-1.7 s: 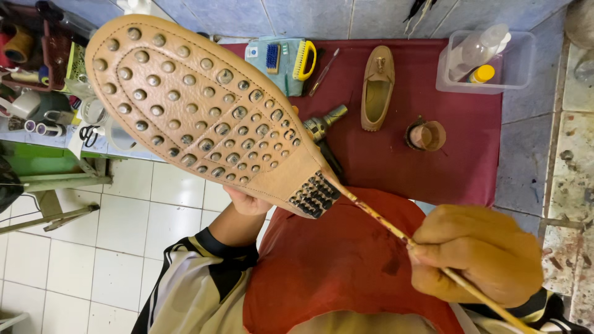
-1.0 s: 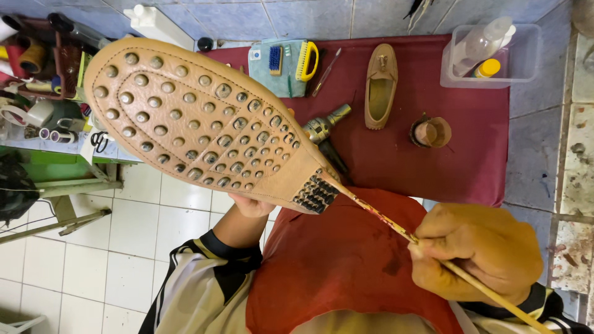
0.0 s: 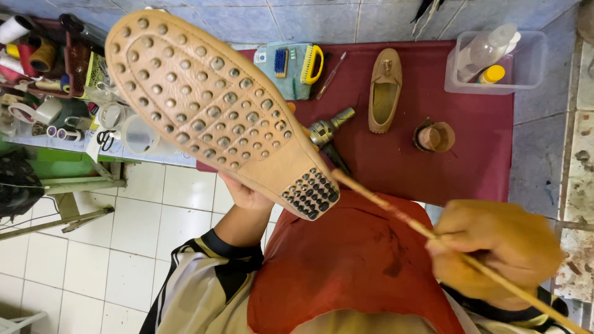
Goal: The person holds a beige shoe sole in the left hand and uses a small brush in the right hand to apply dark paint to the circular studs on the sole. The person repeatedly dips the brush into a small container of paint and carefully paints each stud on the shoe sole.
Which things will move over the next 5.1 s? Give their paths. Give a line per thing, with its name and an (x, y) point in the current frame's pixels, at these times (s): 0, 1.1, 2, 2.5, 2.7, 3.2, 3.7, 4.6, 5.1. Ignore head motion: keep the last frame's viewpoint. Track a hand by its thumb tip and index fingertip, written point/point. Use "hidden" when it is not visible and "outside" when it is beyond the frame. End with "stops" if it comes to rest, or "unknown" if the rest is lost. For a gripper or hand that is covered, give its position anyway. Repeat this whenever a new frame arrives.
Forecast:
beige loafer with studded sole: (221, 113) (263, 93) (273, 91) (284, 88) (278, 92) (284, 88) (283, 88) (286, 88) (298, 96)
long wooden paintbrush: (459, 254) (457, 158) (468, 169) (480, 175) (489, 174) (486, 180) (486, 173) (473, 180) (487, 188)
left hand: (222, 179)/(255, 115) (247, 135)/(284, 94) (251, 126)/(266, 92) (264, 121)/(287, 85) (259, 124)/(279, 89) (265, 121)/(287, 85) (264, 121)/(289, 86) (267, 121)/(290, 86) (263, 119)/(297, 106)
right hand: (432, 254)/(438, 252) (447, 151)/(448, 155) (463, 168)/(461, 171) (475, 175)/(477, 177) (487, 168)/(487, 176) (488, 174)/(491, 183) (487, 166)/(490, 176) (470, 173)/(472, 183) (475, 180)/(483, 175)

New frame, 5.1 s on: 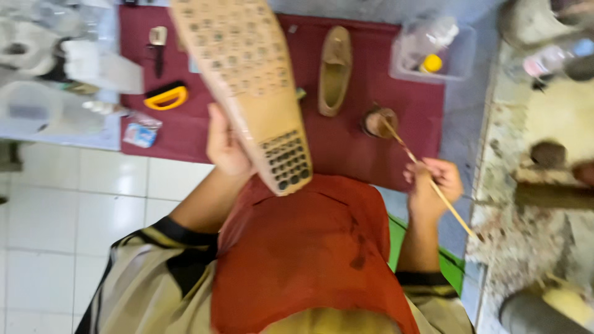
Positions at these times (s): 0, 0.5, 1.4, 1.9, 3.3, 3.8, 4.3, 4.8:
beige loafer with studded sole: (249, 79) (207, 61) (197, 67) (202, 75) (201, 67) (196, 67) (197, 65) (199, 71)
long wooden paintbrush: (429, 179) (367, 247) (353, 265) (383, 247) (349, 254) (349, 256) stops
left hand: (205, 105)/(248, 92) (186, 118)/(217, 79) (187, 134)/(192, 87) (191, 139)/(198, 95) (193, 134)/(202, 92) (190, 134)/(196, 93) (190, 133)/(198, 97) (193, 135)/(198, 97)
right hand: (419, 171)/(426, 166) (347, 243)/(360, 243) (325, 245)/(337, 257) (345, 218)/(356, 232) (327, 239)/(333, 246) (337, 247)/(342, 258) (336, 242)/(342, 258) (327, 251)/(341, 260)

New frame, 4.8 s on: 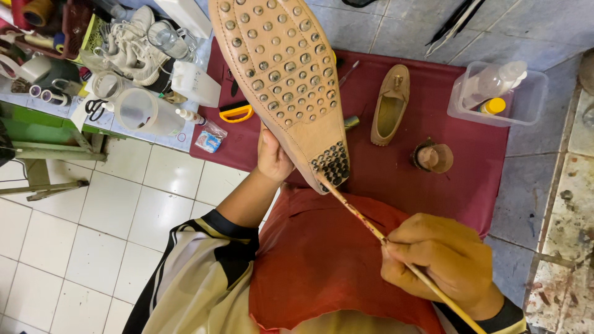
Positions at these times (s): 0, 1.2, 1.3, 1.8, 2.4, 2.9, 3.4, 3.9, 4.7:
beige loafer with studded sole: (283, 85) (286, 85) (284, 86) (278, 90) (268, 87) (269, 87) (266, 81) (260, 81) (261, 86)
long wooden paintbrush: (402, 256) (401, 256) (408, 252) (446, 247) (422, 254) (459, 246) (429, 250) (418, 251) (430, 253)
left hand: (268, 137)/(278, 107) (270, 138)/(279, 105) (269, 138)/(279, 104) (263, 148)/(278, 115) (258, 145)/(276, 119) (263, 150)/(284, 123) (247, 136)/(263, 106) stops
right hand: (382, 248)/(396, 256) (378, 239)/(386, 248) (384, 234)/(389, 242) (414, 216)/(417, 223) (399, 225)/(400, 240) (416, 213)/(418, 221) (399, 227)/(406, 234) (394, 239)/(403, 247) (401, 232)/(407, 242)

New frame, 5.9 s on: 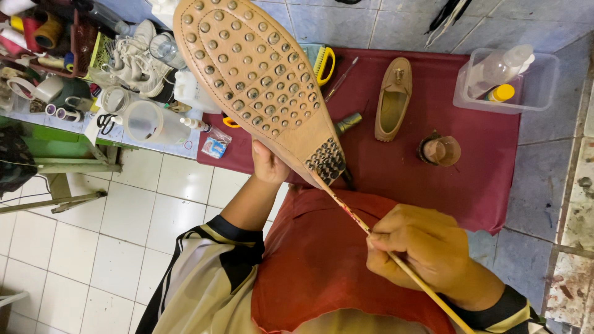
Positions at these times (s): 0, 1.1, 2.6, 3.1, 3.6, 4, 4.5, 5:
beige loafer with studded sole: (262, 91) (250, 88) (259, 110) (254, 110) (256, 107) (262, 105) (264, 105) (273, 97)
long wooden paintbrush: (394, 257) (474, 230) (478, 194) (484, 192) (480, 197) (484, 198) (493, 196) (478, 217)
left hand: (258, 149)/(269, 122) (241, 147)/(255, 118) (238, 156)/(232, 123) (233, 157)/(227, 124) (235, 153)/(232, 121) (240, 151)/(240, 119) (243, 149)/(245, 115) (251, 143)/(265, 113)
right hand: (370, 239)/(379, 249) (431, 209)/(439, 204) (472, 193)/(471, 195) (479, 190)/(479, 188) (475, 201)/(473, 193) (476, 200)/(474, 195) (483, 191)/(485, 193) (459, 199)/(471, 208)

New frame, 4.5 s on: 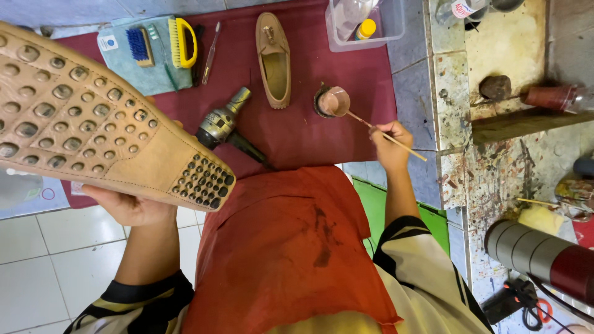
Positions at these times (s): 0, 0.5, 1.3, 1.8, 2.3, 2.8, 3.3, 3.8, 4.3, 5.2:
beige loafer with studded sole: (93, 125) (96, 114) (78, 115) (77, 119) (70, 122) (64, 128) (56, 133) (49, 144) (53, 145) (45, 152)
long wooden paintbrush: (382, 134) (373, 168) (316, 259) (333, 229) (298, 272) (328, 253) (302, 264) (292, 277) (307, 285) (289, 294)
left hand: (86, 197)/(73, 146) (95, 184)/(96, 138) (95, 184)/(87, 140) (98, 189)/(93, 147) (108, 195)/(96, 160) (108, 200)/(96, 170) (107, 206)/(88, 179) (85, 214)/(79, 172) (94, 217)/(89, 174) (86, 221)/(76, 176)
right hand: (373, 131)/(376, 134) (353, 156)/(365, 161) (274, 250)/(289, 254) (288, 213)/(299, 220) (261, 264)/(273, 265) (271, 237)/(282, 243) (264, 250)/(278, 259) (251, 263)/(260, 275) (267, 273)/(279, 282) (248, 287)/(258, 294)

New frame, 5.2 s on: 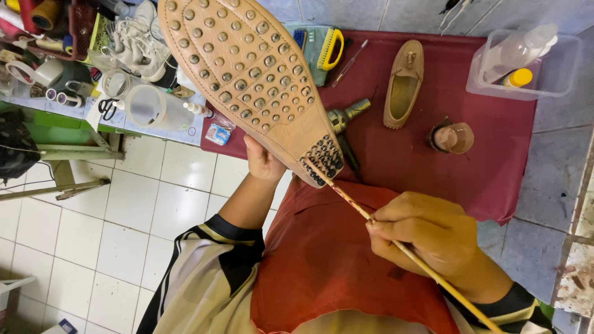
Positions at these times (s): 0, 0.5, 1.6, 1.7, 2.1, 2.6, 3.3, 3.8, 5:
beige loafer with studded sole: (251, 85) (254, 80) (255, 73) (251, 72) (242, 73) (233, 72) (237, 72) (237, 76) (250, 75)
long wooden paintbrush: (404, 248) (412, 246) (410, 251) (407, 251) (399, 248) (403, 248) (427, 250) (440, 240) (434, 237)
left hand: (248, 143)/(258, 109) (249, 142)/(263, 111) (264, 143)/(261, 116) (254, 143)/(260, 110) (249, 144)/(259, 111) (241, 144)/(241, 111) (243, 144)/(244, 109) (245, 145)/(243, 112) (245, 139)/(247, 106)
right hand: (366, 228)/(378, 235) (376, 227)/(389, 236) (380, 235)/(393, 242) (370, 232)/(386, 239) (371, 224)/(385, 237) (377, 229)/(389, 239) (384, 225)/(405, 235) (396, 210)/(403, 221) (397, 214)/(415, 224)

